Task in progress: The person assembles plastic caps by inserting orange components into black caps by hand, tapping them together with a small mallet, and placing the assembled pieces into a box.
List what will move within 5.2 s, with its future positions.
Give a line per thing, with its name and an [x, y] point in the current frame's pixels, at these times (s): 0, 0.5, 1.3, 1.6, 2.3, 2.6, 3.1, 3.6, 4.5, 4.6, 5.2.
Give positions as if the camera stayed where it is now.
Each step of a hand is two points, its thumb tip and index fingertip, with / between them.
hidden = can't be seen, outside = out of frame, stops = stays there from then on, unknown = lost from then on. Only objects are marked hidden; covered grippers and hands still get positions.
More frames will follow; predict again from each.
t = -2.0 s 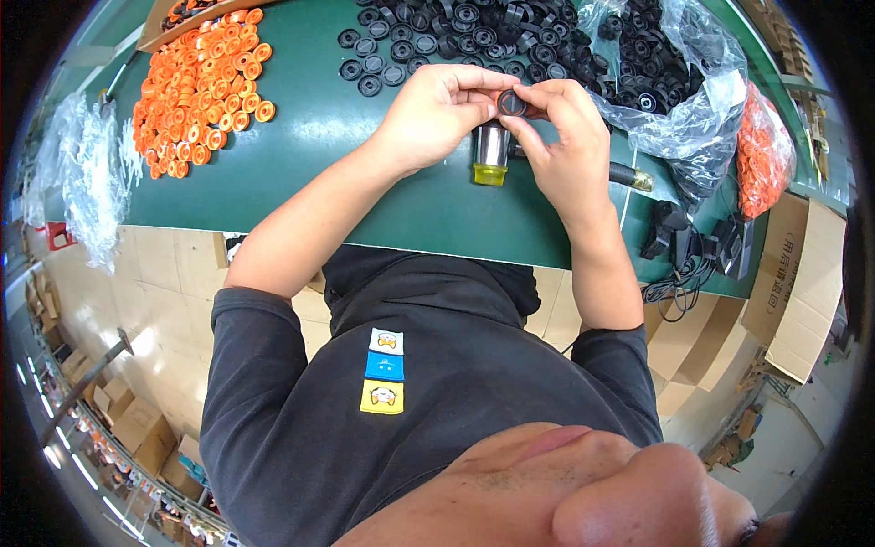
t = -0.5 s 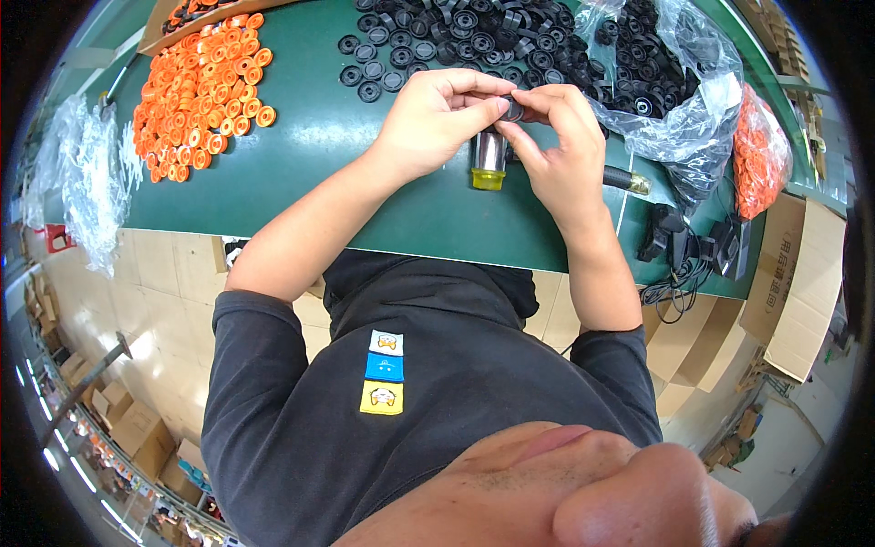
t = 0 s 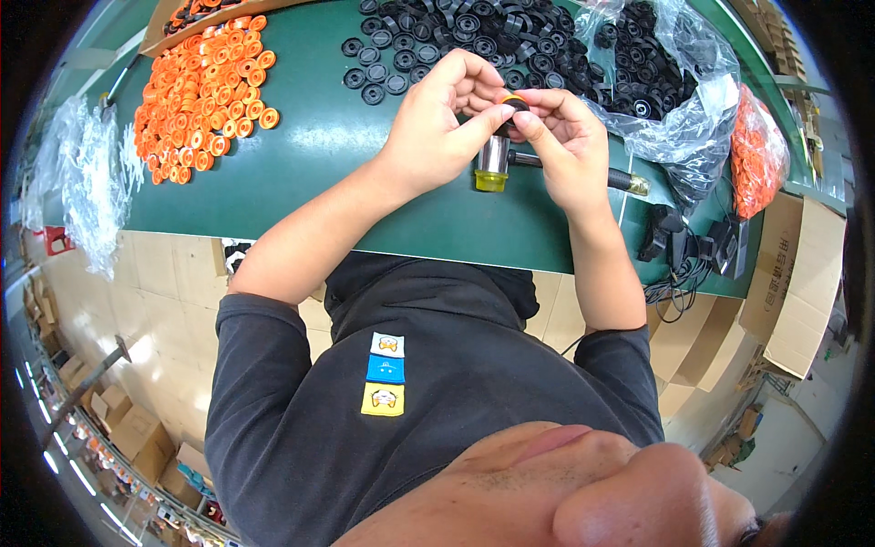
orange plastic insert: [514, 98] [510, 104] hidden hidden [482, 126] stops
black plastic cap: [515, 105] [510, 107] [477, 89] [479, 100] [482, 125] stops
small yellow-tipped mallet: [515, 157] [515, 157] [526, 155] [549, 161] [516, 114] [517, 120] [512, 142] [541, 126] [541, 127] [540, 126] [536, 148]
left hand: [503, 111]/[498, 81] [501, 108]/[472, 97] [474, 83]/[486, 76] [490, 120]/[496, 113] [472, 47]/[479, 36] [474, 46]/[483, 35] [473, 50]/[481, 41] [478, 75]/[485, 58] [395, 502]/[331, 494] [388, 505]/[321, 494] [471, 137]/[479, 106]
right hand: [517, 115]/[514, 93] [513, 116]/[509, 99] [533, 167]/[545, 146] [552, 180]/[558, 183] [533, 144]/[535, 130] [530, 147]/[533, 133] [535, 161]/[538, 150] [551, 144]/[555, 126] [545, 156]/[555, 127] [545, 157]/[555, 128] [537, 154]/[560, 152]

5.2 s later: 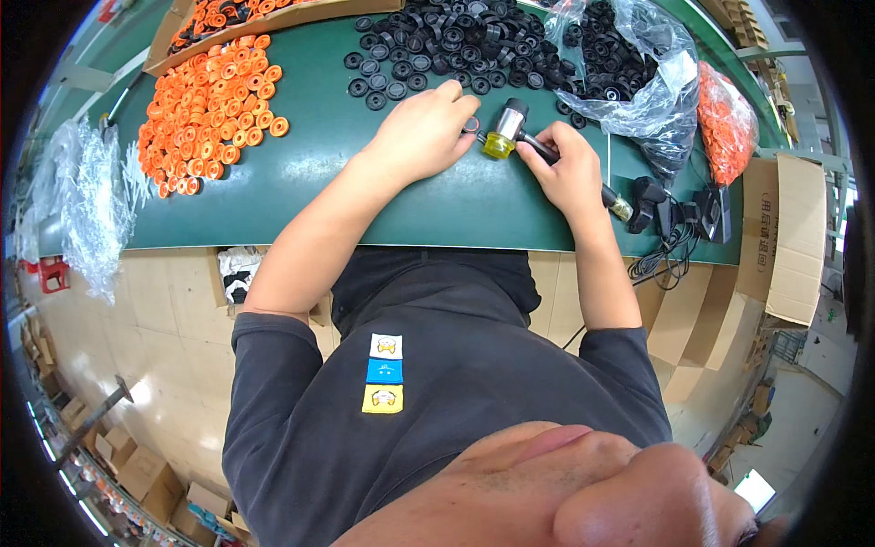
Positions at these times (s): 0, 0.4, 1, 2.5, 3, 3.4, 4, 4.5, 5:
orange plastic insert: hidden hidden hidden [473, 81] [487, 91] [485, 94] [485, 95] hidden hidden
black plastic cap: hidden hidden [483, 87] [507, 91] [504, 88] [499, 92] [497, 94] stops
left hand: [465, 137]/[470, 109] [463, 131]/[464, 111] outside [473, 89]/[475, 68] [484, 100]/[487, 79] [482, 102]/[487, 83] [479, 97]/[485, 83] [475, 98]/[481, 83] [481, 92]/[486, 79]
right hand: [525, 148]/[545, 144] [495, 95]/[501, 78] [493, 112]/[481, 94] [500, 105]/[500, 78] [500, 104]/[503, 74] [498, 108]/[501, 78] [495, 111]/[501, 84] [495, 109]/[497, 83] [490, 107]/[492, 82]

